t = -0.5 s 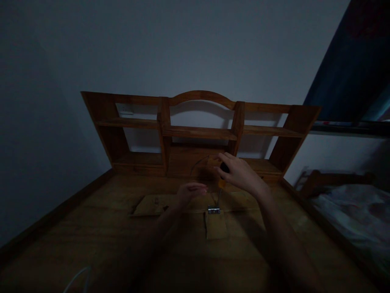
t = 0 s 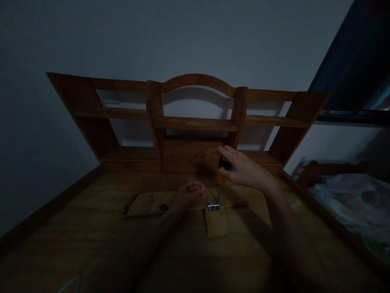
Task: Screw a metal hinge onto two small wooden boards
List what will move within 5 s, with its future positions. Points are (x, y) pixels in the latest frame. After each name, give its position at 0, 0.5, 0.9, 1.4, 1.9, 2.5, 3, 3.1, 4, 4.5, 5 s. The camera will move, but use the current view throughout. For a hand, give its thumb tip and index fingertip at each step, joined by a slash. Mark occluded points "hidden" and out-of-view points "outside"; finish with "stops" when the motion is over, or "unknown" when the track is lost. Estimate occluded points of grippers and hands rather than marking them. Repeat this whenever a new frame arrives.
yellow and black screwdriver: (222, 176) (222, 175) (223, 175) (221, 175) (223, 176) (260, 159) (276, 164) (278, 163) (253, 168) stops
left hand: (205, 187)/(203, 188) (203, 194)/(205, 188) (210, 201)/(213, 203) (211, 207)/(221, 205) (216, 199)/(218, 200) (217, 202)/(218, 202) (224, 200)/(218, 199) (218, 201)/(219, 202) (216, 204)/(219, 203) (223, 202)/(217, 202) (217, 200)/(219, 202)
right hand: (220, 168)/(213, 156) (218, 165)/(217, 157) (221, 165)/(215, 155) (219, 167)/(217, 160) (219, 166)/(216, 160) (264, 145)/(262, 138) (281, 145)/(274, 137) (283, 145)/(275, 137) (254, 152)/(248, 146) stops

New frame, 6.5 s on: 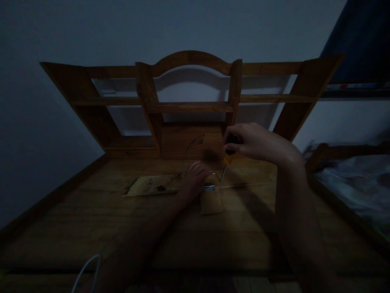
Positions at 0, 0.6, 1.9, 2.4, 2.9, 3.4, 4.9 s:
yellow and black screwdriver: (229, 155) (226, 154) (220, 286) outside outside (252, 264) hidden
small metal screw: (214, 173) hidden hidden hidden hidden hidden (92, 192)
left hand: (206, 177)/(214, 174) (203, 170)/(208, 160) (186, 211)/(199, 196) (174, 231)/(181, 221) (132, 183)/(138, 181) (93, 191)/(99, 191) unknown
right hand: (227, 148)/(228, 145) (222, 149)/(216, 135) (230, 254)/(202, 199) outside/(199, 225) (223, 284)/(198, 226) (235, 238)/(219, 203) unknown

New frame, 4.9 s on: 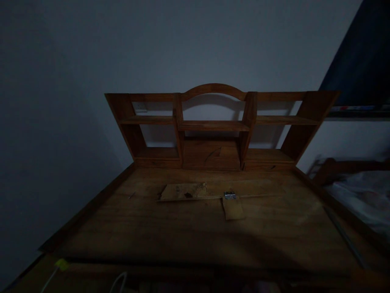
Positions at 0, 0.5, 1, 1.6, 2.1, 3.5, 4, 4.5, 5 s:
yellow and black screwdriver: hidden hidden (349, 226) (237, 166) (230, 167) stops

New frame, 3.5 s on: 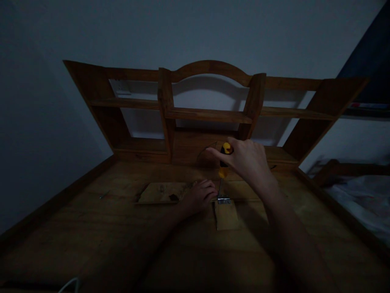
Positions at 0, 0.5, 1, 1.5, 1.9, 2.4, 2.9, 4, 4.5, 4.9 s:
right hand: (210, 150)/(230, 151) (216, 153)/(227, 156) (220, 153)/(224, 151) (220, 158)/(218, 146) (221, 157)/(221, 150) (225, 160)/(220, 150) (223, 158)/(218, 150) (228, 162)/(218, 148) (224, 159)/(223, 152) (222, 158)/(222, 151)

